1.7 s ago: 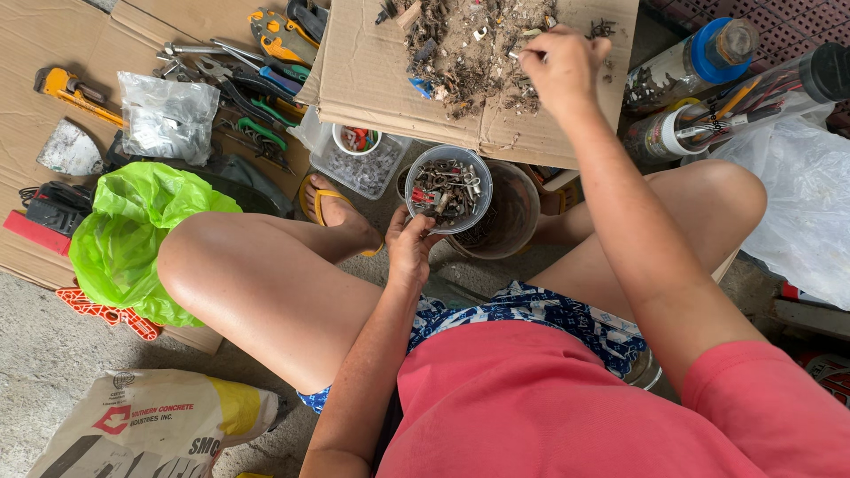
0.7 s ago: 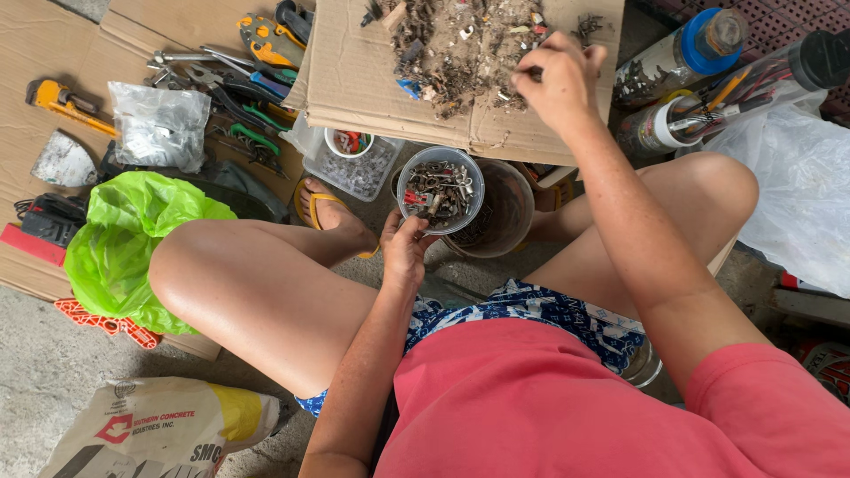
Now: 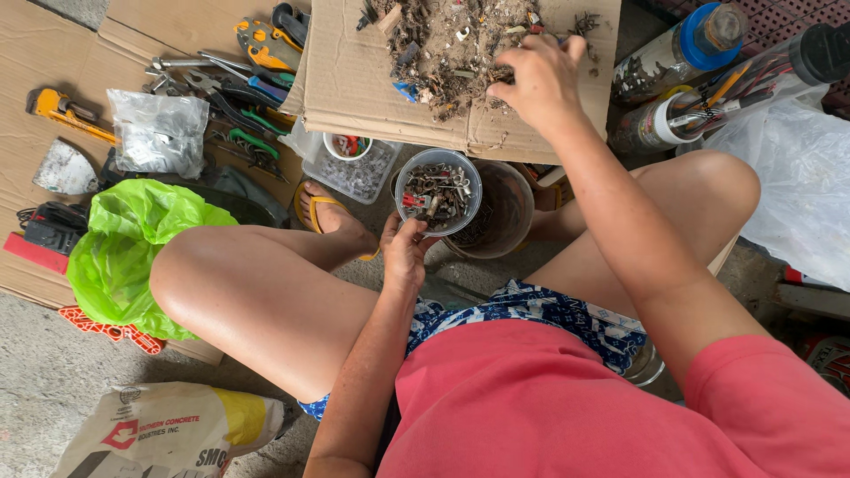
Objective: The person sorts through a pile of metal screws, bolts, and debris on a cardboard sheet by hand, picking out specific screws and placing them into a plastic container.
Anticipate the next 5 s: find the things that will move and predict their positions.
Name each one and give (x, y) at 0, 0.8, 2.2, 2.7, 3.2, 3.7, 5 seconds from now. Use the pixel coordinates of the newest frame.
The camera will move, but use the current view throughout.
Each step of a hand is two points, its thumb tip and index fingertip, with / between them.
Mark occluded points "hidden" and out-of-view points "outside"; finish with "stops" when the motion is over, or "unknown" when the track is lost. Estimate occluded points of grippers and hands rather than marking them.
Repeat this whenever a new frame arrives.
small white plastic tube: (528, 57) (528, 57) (528, 57) (528, 57) (528, 57) (514, 64) (452, 109)
right hand: (492, 85)/(499, 63) (507, 63)/(471, 58) (573, 79)/(574, 72) (543, 60)/(549, 49) (518, 38)/(516, 32) (523, 71)/(520, 60) (470, 117)/(466, 115)

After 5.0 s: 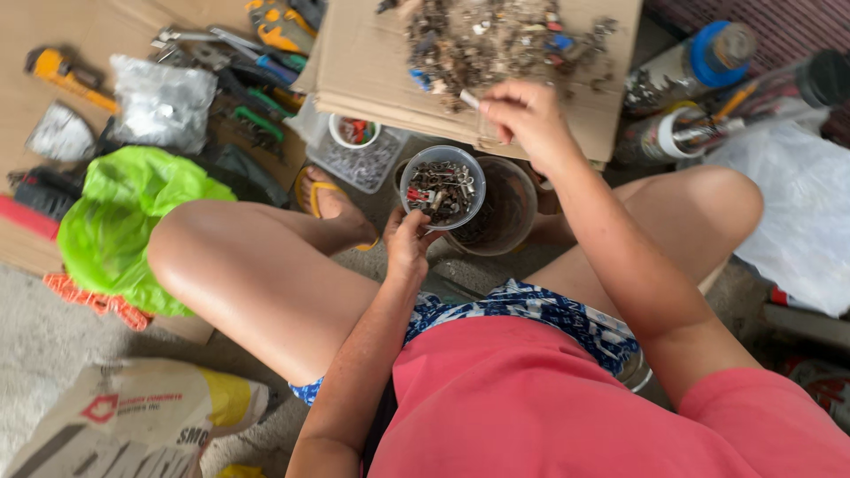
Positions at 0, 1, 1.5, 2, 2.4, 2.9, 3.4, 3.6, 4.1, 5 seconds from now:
clear round plastic container of screws: (442, 187) (429, 199) (439, 211) (440, 198) (448, 204) (457, 205) stops
small white plastic tube: (469, 98) (374, 144) hidden hidden hidden hidden hidden hidden hidden hidden
left hand: (419, 214)/(417, 204) (423, 223)/(414, 210) (434, 231)/(421, 217) (426, 230)/(417, 212) (431, 233)/(424, 213) (435, 233)/(429, 214) (437, 233)/(427, 210) (436, 232)/(427, 210) (433, 228)/(425, 208) (436, 224)/(427, 207)
right hand: (485, 109)/(481, 106) (390, 151)/(389, 154) (378, 147)/(374, 145) (464, 146)/(456, 134) (525, 73)/(525, 67) (521, 62)/(524, 58) (507, 130)/(511, 133) (484, 169)/(486, 167) (531, 41)/(524, 30) outside

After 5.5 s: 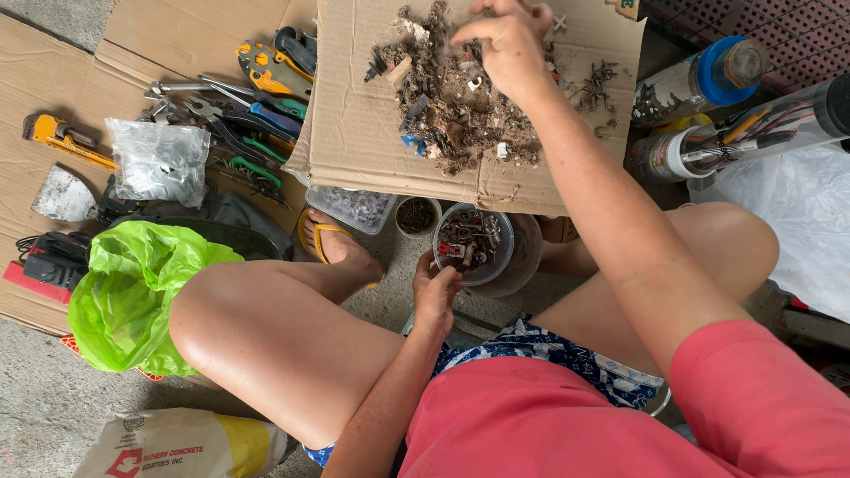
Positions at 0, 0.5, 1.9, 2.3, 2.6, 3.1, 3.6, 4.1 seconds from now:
small dark screw: hidden hidden hidden hidden hidden (466, 68) (484, 74) hidden
right hand: (488, 38)/(454, 46) (477, 52)/(468, 43) (479, 52)/(485, 45) (484, 59)/(485, 55) (461, 75)/(458, 61) (458, 88)/(462, 71) (479, 80)/(477, 75) (494, 184)/(485, 175)

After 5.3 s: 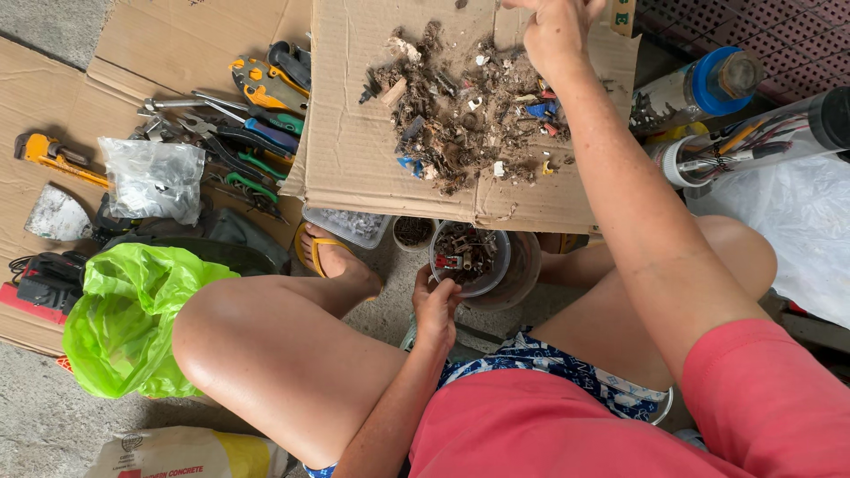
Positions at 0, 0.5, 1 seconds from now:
right hand: (541, 23)/(505, 8) (520, 19)/(505, 14) (514, 9)/(529, 14)

